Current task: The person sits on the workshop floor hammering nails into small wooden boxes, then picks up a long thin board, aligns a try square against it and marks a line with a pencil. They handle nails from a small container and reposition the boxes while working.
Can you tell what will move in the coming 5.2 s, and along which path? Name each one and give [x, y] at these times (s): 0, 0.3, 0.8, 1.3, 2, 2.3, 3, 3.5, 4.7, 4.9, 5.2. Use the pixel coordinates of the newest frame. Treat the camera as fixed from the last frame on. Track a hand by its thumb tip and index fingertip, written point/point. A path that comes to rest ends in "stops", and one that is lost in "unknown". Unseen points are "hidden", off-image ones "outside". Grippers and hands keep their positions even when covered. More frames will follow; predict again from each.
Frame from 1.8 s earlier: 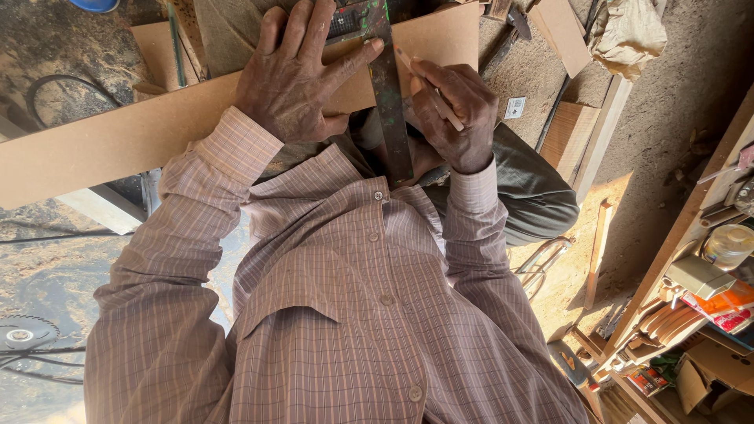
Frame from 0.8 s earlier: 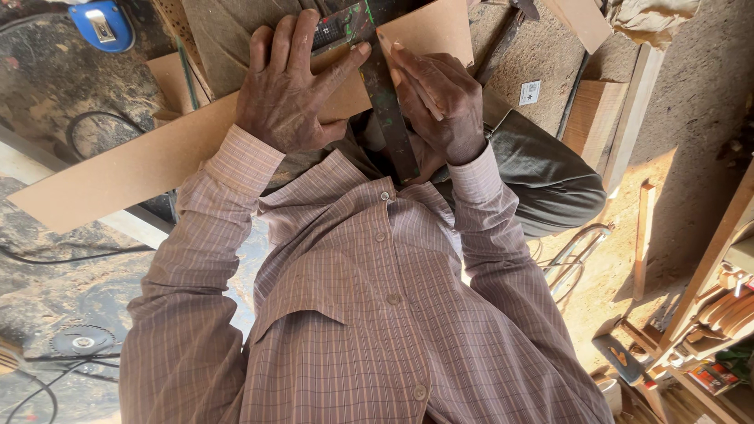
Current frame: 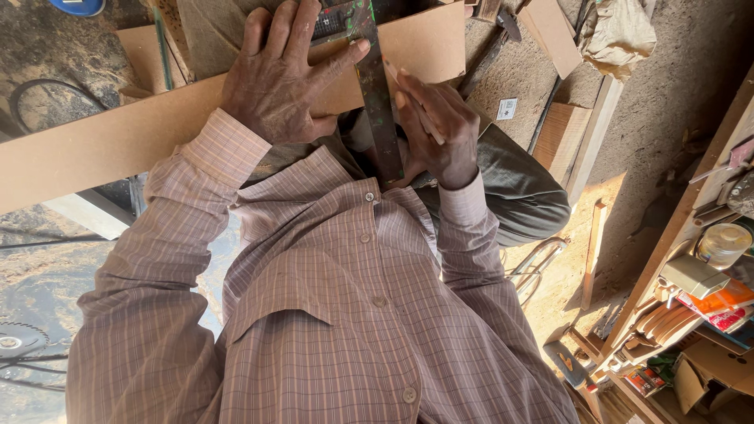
long thin board: [218, 114] [214, 117] [216, 114] [205, 101] [188, 89] [192, 90] [167, 84] [183, 81] outside hidden outside
metal try square: [371, 71] [372, 71] [359, 75] outside [502, 40] [493, 55] stops
pencil: [413, 101] [417, 105] [469, 89] [453, 125] [420, 155] [412, 151] [402, 143] [418, 143] [451, 103] [456, 102] [489, 94]
left hand: [337, 117]/[353, 49] [335, 120]/[357, 44] [327, 73]/[334, 23] outside [456, 33]/outside outside outside outside unknown
right hand: [401, 96]/[405, 75] [410, 105]/[406, 85] [455, 69]/[473, 40] [435, 101]/[439, 78] [399, 141]/[404, 122] [390, 139]/[392, 121] [382, 135]/[382, 116] [399, 129]/[398, 112] [465, 99]/[434, 79] [451, 103]/[439, 68] [412, 111]/[473, 58]

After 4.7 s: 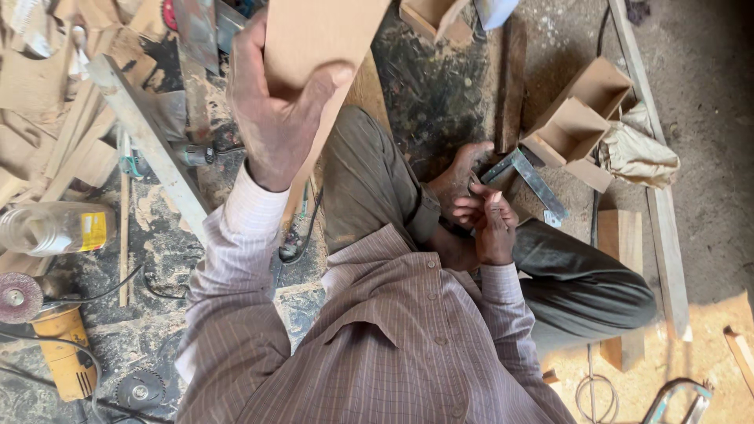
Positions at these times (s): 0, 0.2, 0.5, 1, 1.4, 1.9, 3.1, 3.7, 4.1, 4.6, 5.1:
long thin board: [320, 47] [328, 41] [384, 53] [451, 82] [450, 104] [515, 96] [471, 95] [486, 58] [448, 79] [427, 80] [395, 84]
pencil: [489, 200] [487, 189] [506, 175] [551, 185] [548, 222] [581, 248] [589, 153] [605, 103] [590, 89] [553, 70] [489, 65]
small plastic container of nails: [331, 70] [331, 70] [331, 70] [331, 70] [344, 74] [432, 103] [421, 109] stops
left hand: [343, 84]/[285, 32] outside [368, 53]/[368, 47] [374, 89]/[360, 68] [334, 92]/[329, 46] [425, 118]/[445, 85] [357, 111]/[351, 104] [334, 130]/[327, 127] [373, 107]/[353, 79] [388, 117]/[383, 54] [339, 136]/[327, 77]
right hand: [498, 194]/[473, 187] [480, 188]/[471, 172] [452, 193]/[489, 157] [484, 209]/[527, 177] [486, 240]/[522, 215] [512, 253]/[560, 235] [533, 189]/[559, 156] [547, 146]/[571, 116] [550, 146]/[563, 97] [536, 125]/[533, 77] [480, 110]/[474, 71]

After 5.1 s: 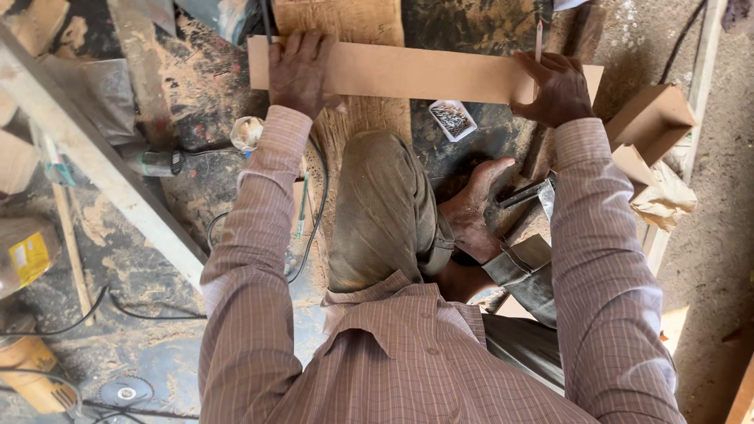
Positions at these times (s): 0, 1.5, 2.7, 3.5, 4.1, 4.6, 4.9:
long thin board: [424, 73] [397, 65] stops
pencil: [538, 45] hidden [519, 114] stops
green cordless drill: [139, 163] [145, 161] [40, 155] [86, 175] outside outside outside
left hand: [338, 110]/[328, 30] [236, 126]/[220, 110] [114, 135]/[75, 124] [157, 140]/[146, 147] [113, 320]/[114, 307] outside [198, 417]/[213, 411]
right hand: [513, 106]/[520, 56] [502, 105]/[510, 85] [484, 152]/[490, 131] [478, 178]/[480, 158] [503, 151]/[501, 136] [501, 153]/[496, 147] [503, 162]/[502, 148]

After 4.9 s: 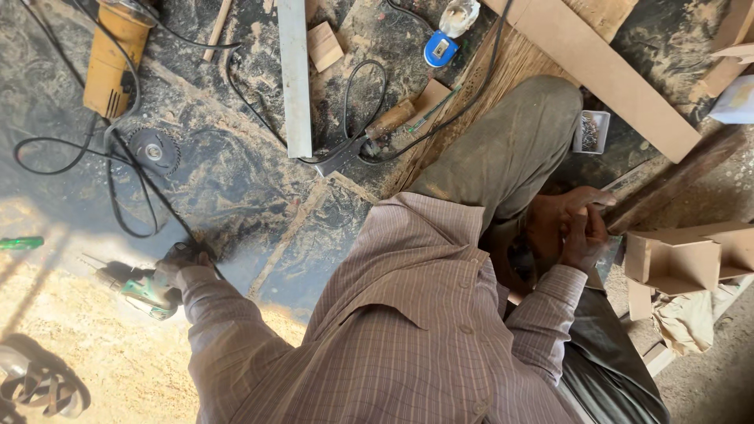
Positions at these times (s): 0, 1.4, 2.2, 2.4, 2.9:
clear plastic bag: hidden [284, 19] [142, 250] stops
long aluminium bar: [293, 53] [293, 53] [293, 53] [287, 19] outside
left hand: [164, 239]/[174, 248] outside/[240, 6] [198, 147]/[173, 153] [328, 84]/[275, 68] outside
right hand: [584, 207]/[587, 198] [578, 213]/[580, 207] [579, 206]/[581, 197] [578, 211]/[582, 202] [572, 218]/[578, 211]

